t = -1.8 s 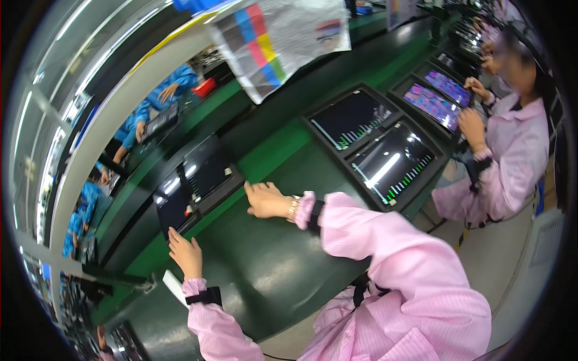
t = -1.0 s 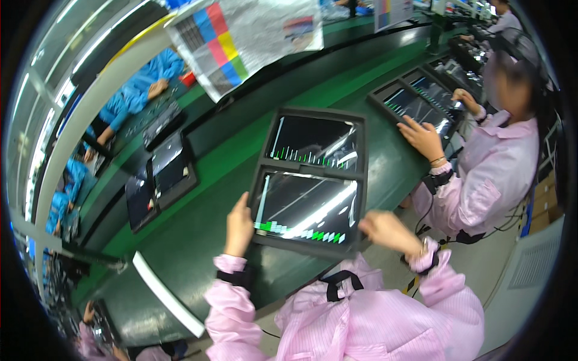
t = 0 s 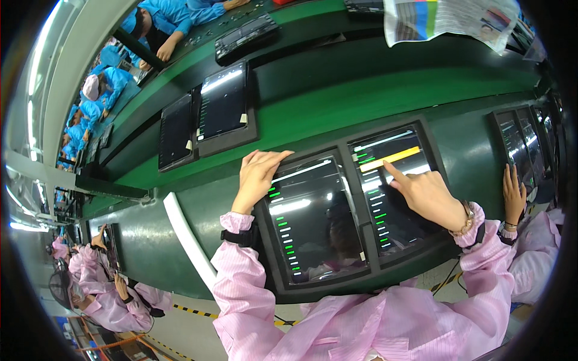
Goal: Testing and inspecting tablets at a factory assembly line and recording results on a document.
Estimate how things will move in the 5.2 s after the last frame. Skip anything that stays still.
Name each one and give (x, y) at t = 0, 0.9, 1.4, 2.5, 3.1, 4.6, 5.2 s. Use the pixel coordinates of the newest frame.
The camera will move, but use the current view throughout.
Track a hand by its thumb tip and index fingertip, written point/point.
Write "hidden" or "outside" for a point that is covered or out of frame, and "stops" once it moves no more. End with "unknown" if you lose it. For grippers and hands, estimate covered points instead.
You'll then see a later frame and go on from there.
black tablet: (314, 221) (313, 220) (313, 220) (313, 220) (308, 233) (457, 54) (463, 65)
left hand: (277, 167)/(288, 155) (281, 239)/(261, 208) (291, 250)/(279, 231) (279, 232)/(262, 207) (255, 283)/(261, 253) (432, 163)/(392, 82) (434, 188)/(396, 99)
right hand: (394, 190)/(390, 165) (357, 233)/(361, 199) (354, 205)/(352, 195) (350, 200)/(352, 203) (364, 223)/(355, 213) (500, 67)/(476, 62) (510, 84)/(491, 85)

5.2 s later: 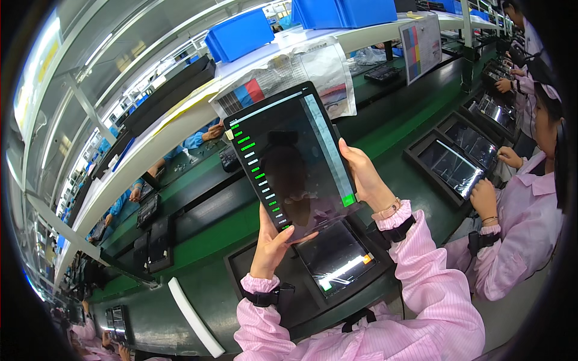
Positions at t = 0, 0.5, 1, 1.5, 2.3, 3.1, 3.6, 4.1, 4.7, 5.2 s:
black tablet: (291, 161) (289, 210) (285, 220) (290, 176) (292, 154) (286, 147) (283, 149) (242, 274) (218, 298) (243, 287)
left hand: (294, 231)/(268, 195) (251, 228)/(258, 217) (244, 243)/(262, 235) (283, 257)/(294, 248) unknown
right hand: (342, 142)/(326, 154) (351, 192)/(332, 202) (354, 204)/(332, 213) (353, 162)/(334, 171) (337, 136)/(319, 145) (333, 131)/(314, 138) (331, 130)/(312, 139) (294, 238)/(278, 240) (281, 220)/(253, 231) (307, 311)/(304, 289)

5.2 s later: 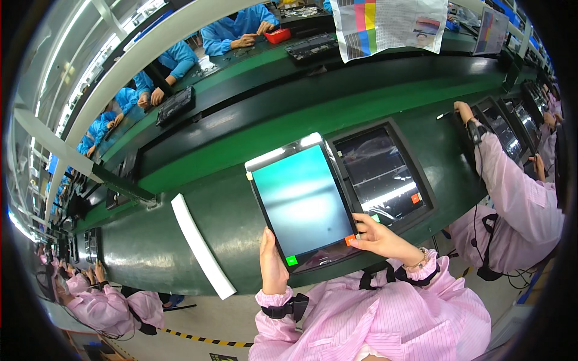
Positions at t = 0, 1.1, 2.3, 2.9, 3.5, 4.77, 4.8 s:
black tablet: (303, 204) (294, 192) stops
yellow label sheet: outside outside outside (292, 188) (264, 210) (199, 243) (195, 245)
left hand: (267, 233)/(278, 222) (117, 89)/(104, 73) (94, 111)/(95, 109) (264, 212)/(258, 193) (227, 237)/(216, 217) (188, 286)/(169, 268) (186, 287)/(165, 270)
right hand: (353, 245)/(349, 219) (410, 180)/(420, 158) (285, 1)/outside (331, 226)/(313, 207) (331, 121)/(310, 103) (140, 43)/(145, 36) (142, 41)/(146, 33)

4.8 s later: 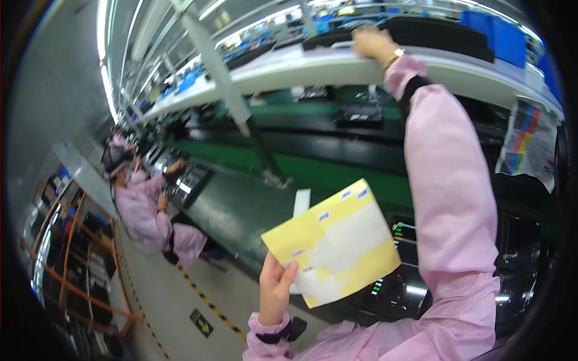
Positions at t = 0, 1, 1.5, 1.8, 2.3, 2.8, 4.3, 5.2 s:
yellow label sheet: (332, 244) (378, 259) (421, 285) (427, 279) (440, 274) (440, 274) (449, 272) (455, 271)
blue pen: hidden hidden (466, 290) (468, 295) (443, 336) hidden (467, 303) (475, 300)
blue pen cap: hidden hidden hidden hidden (437, 317) (402, 299) hidden hidden
left hand: (297, 269)/(285, 244) (342, 279)/(340, 246) (402, 281)/(412, 260) (409, 276)/(416, 252) (427, 327)/(427, 319) (407, 306)/(402, 307) (447, 292)/(437, 293) (454, 290)/(444, 292)
right hand: (358, 49)/(360, 42) (461, 122)/(458, 100) (461, 304)/(455, 303) (470, 298)/(479, 281) (451, 315)/(448, 323) unknown

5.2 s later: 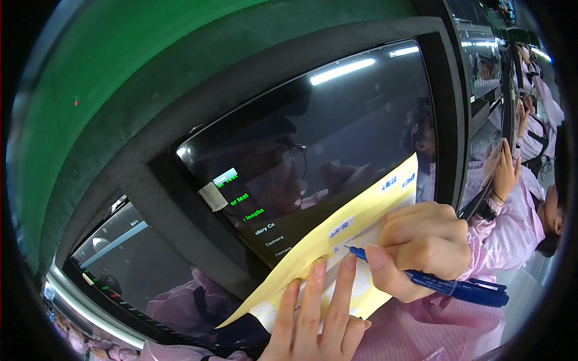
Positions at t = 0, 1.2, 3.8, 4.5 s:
yellow label sheet: (334, 253) (311, 260) (319, 259) (377, 251)
blue pen: (432, 280) (401, 297) (398, 288) (460, 267)
left hand: (362, 315)/(333, 321) (352, 314)/(323, 324) (356, 312)/(322, 323) (395, 306)/(357, 321)
right hand: (365, 255)/(389, 263) (348, 262)/(371, 271) (356, 263)/(378, 270) (407, 253)/(430, 258)

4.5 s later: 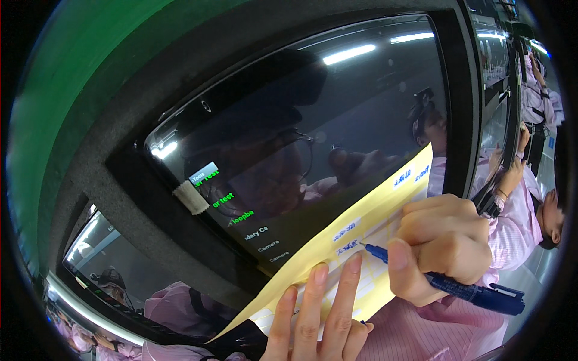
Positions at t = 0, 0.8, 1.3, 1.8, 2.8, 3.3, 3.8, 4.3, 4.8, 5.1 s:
yellow label sheet: (336, 253) (290, 255) (303, 261) hidden (288, 231) outside outside outside (198, 358) hidden
blue pen: (443, 282) (391, 296) (475, 315) outside hidden hidden hidden hidden hidden hidden
blue pen cap: hidden hidden (334, 296) outside hidden hidden hidden hidden hidden hidden
small white sticker label: (348, 247) (348, 247) (348, 247) (348, 247) (284, 175) (291, 351) outside outside (251, 329) (242, 333)
left hand: (375, 315)/(333, 328) (349, 322)/(310, 332) (317, 286)/(293, 291) outside unknown
right hand: (384, 255)/(413, 263) (351, 262)/(385, 270) (387, 315)/(430, 252) outside (337, 145)/(342, 108) (354, 343)/(356, 333) outside outside (277, 322)/(277, 324) (292, 336)/(284, 335)

